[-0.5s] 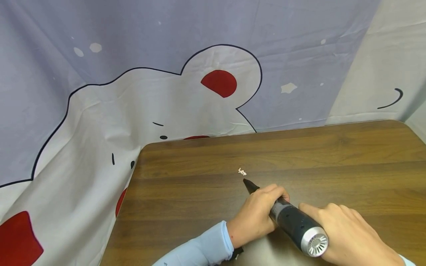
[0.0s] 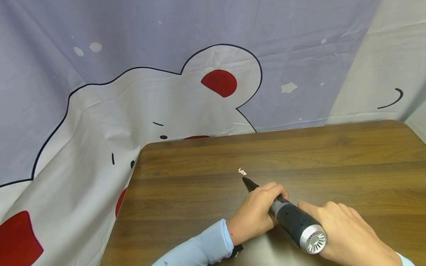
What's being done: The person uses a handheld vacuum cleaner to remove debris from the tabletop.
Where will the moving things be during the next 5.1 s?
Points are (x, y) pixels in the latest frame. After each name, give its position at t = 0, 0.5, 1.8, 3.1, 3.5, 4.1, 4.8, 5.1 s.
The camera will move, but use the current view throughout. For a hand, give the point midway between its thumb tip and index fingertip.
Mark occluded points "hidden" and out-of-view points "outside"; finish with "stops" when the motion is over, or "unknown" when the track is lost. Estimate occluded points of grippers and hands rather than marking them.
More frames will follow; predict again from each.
black and silver handheld vacuum cleaner: (288, 216) (286, 214) (286, 212) (281, 207) (280, 206) (279, 205) stops
left hand: (277, 206) (276, 205) (275, 203) (270, 198) (270, 196) (269, 195) stops
right hand: (301, 227) (300, 225) (298, 225) (293, 217) (292, 216) (291, 215) stops

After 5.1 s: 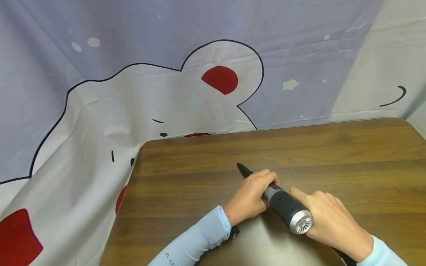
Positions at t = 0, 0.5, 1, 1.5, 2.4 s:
black and silver handheld vacuum cleaner: (279, 201) (278, 200) (277, 182) (278, 169) (266, 154)
left hand: (268, 192) (267, 190) (262, 176) (263, 168) (251, 153)
right hand: (291, 211) (287, 209) (279, 190) (288, 171) (281, 153)

